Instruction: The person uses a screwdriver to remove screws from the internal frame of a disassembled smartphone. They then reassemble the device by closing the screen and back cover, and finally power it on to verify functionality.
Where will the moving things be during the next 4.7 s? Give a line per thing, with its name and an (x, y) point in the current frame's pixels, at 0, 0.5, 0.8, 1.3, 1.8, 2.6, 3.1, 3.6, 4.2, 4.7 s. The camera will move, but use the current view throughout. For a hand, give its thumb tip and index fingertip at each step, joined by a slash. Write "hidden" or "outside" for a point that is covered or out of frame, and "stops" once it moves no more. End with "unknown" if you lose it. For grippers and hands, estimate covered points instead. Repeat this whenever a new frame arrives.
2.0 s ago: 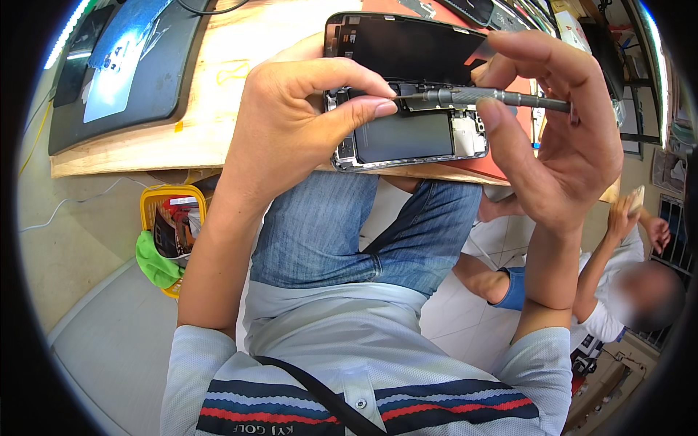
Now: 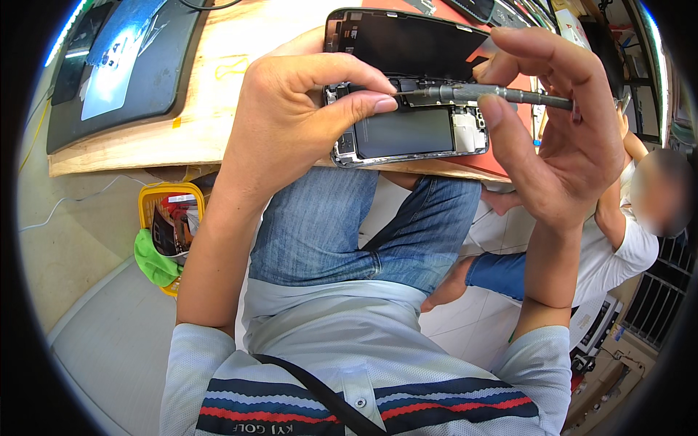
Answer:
gray screwdriver with pink cap: (482, 95) (485, 94) (534, 112) (529, 133) (527, 126) (522, 112) (518, 96) (515, 97) (492, 106) (473, 99)
left hand: (386, 106)/(382, 90) (384, 106)/(383, 90) (379, 98)/(378, 84) (373, 93)/(372, 80) (374, 92)/(372, 79) (377, 95)/(373, 82) (379, 95)/(370, 83) (377, 99)/(365, 87) (381, 109)/(366, 89) (384, 108)/(372, 90)
right hand: (486, 97)/(504, 26) (492, 97)/(509, 28) (528, 116)/(545, 50) (529, 139)/(540, 91) (526, 133)/(534, 84) (524, 114)/(517, 69) (516, 90)/(512, 58) (508, 84)/(509, 55) (490, 106)/(518, 59) (469, 100)/(494, 54)

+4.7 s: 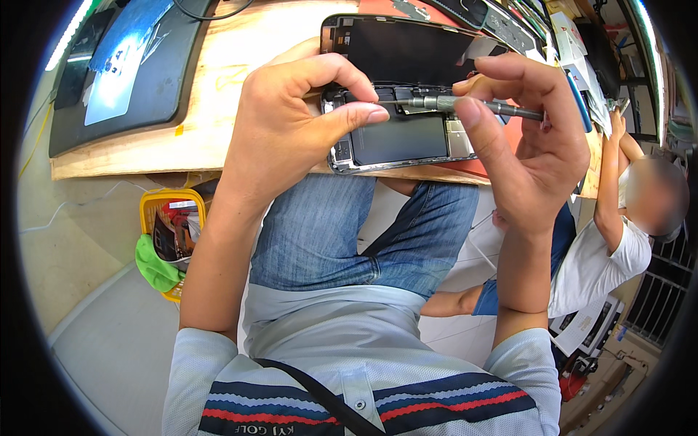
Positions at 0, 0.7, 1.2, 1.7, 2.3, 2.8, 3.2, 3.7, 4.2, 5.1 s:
gray screwdriver with pink cap: (464, 105) (469, 106) (467, 104) (467, 106) (467, 106) (515, 109) (513, 117) (508, 113) (504, 109) (500, 104)
right hand: (461, 106)/(483, 60) (467, 109)/(493, 57) (464, 108)/(492, 57) (463, 109)/(488, 58) (462, 110)/(487, 57) (506, 109)/(523, 62) (511, 117)/(517, 72) (504, 114)/(511, 70) (507, 118)/(494, 68) (487, 97)/(493, 71)

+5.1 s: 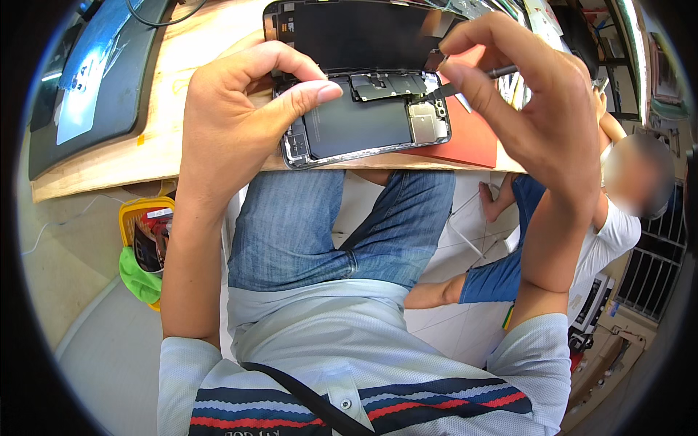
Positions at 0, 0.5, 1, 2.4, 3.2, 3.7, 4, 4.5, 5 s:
gray screwdriver with pink cap: (467, 84) (466, 81) (462, 82) (421, 89) (422, 87) (476, 90) (487, 114) stops
left hand: (335, 93)/(315, 85) (336, 95)/(316, 86) (337, 105)/(318, 92) (338, 110)/(318, 91) (338, 107)/(317, 92) (338, 97)/(318, 87) (333, 79)/(309, 86) (336, 85)/(307, 89) (338, 91)/(311, 88)
right hand: (452, 77)/(457, 50) (461, 72)/(458, 43) (451, 69)/(453, 39) (417, 87)/(437, 39) (418, 85)/(438, 36) (473, 87)/(491, 43) (488, 110)/(503, 79) (484, 110)/(496, 78) (480, 109)/(487, 69)

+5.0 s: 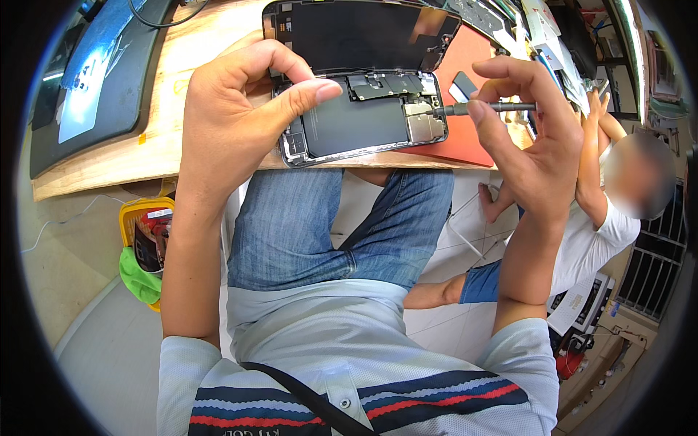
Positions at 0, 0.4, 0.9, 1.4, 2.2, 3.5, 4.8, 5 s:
gray screwdriver with pink cap: (478, 109) (470, 95) (407, 70) (433, 90) (209, 59) (229, 54) (565, 110) (561, 101)
left hand: (334, 92)/(308, 88) (332, 98)/(314, 85) (334, 86)/(308, 89) (333, 101)/(312, 92) (330, 106)/(313, 89) (335, 101)/(320, 81) (298, 104)/(286, 88) (296, 104)/(283, 87)
right hand: (475, 107)/(481, 68) (464, 92)/(461, 63) (452, 79)/(453, 54) (461, 81)/(455, 51) (418, 82)/(434, 26) (432, 80)/(446, 14) (527, 94)/(531, 91) (500, 85)/(504, 81)

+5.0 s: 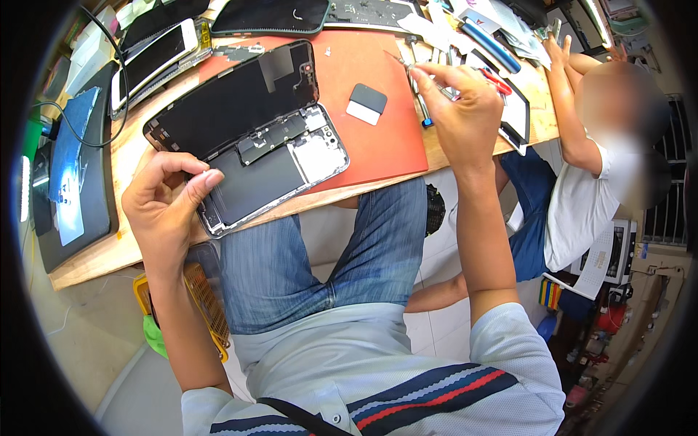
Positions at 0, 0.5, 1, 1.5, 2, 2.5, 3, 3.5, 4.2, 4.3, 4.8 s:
gray screwdriver with pink cap: (428, 78) (421, 81) (408, 84) (408, 84) (408, 84) (408, 84) hidden hidden hidden hidden hidden
gray screwdriver with wide black cap: hidden hidden hidden hidden (449, 36) (449, 60) (423, 86) (299, 140) (293, 147) (292, 141) (300, 135)
left hand: (215, 178)/(200, 168) (220, 176)/(205, 169) (224, 174)/(210, 167) (222, 171)/(208, 166) (223, 170)/(208, 164) (223, 171)/(209, 165) (228, 172)/(215, 164) (236, 176)/(220, 168) (237, 181)/(222, 172) (238, 178)/(222, 170) (238, 176)/(214, 146)
right hand: (418, 76)/(422, 70) (408, 82)/(418, 78) (419, 52)/(428, 54) (422, 50)/(427, 50) (427, 38)/(436, 47) (423, 71)/(434, 82) (454, 51)/(398, 68) (269, 155)/(372, 61) (266, 157)/(357, 66) (266, 156)/(357, 61) (276, 149)/(380, 44)

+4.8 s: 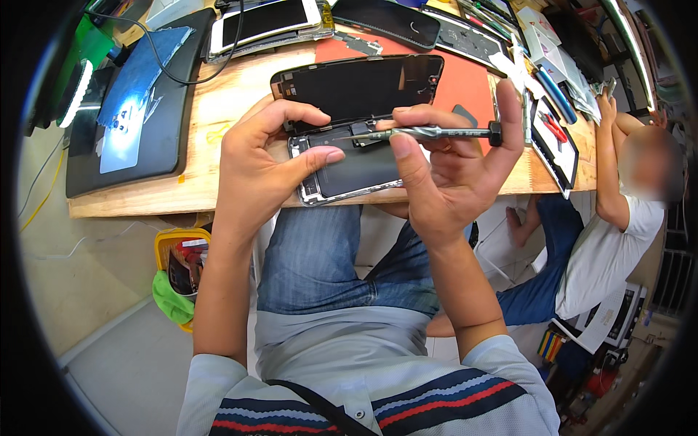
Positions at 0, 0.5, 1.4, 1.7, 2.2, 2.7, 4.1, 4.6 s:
gray screwdriver with wide black cap: (423, 133) (518, 136) (511, 151) (508, 151) (506, 149) (492, 139) stops
left hand: (340, 154)/(323, 120) (324, 149)/(312, 124) (309, 148)/(298, 118) (309, 147)/(299, 120) (312, 146)/(302, 119) (320, 144)/(308, 121) (303, 132)/(312, 125) (295, 131)/(314, 130)
right hand: (397, 139)/(501, 80) (514, 131)/(587, 102) (503, 153)/(581, 119) (495, 151)/(577, 115) (475, 154)/(561, 104) (458, 152)/(521, 91) (466, 147)/(518, 103) (465, 157)/(517, 106)

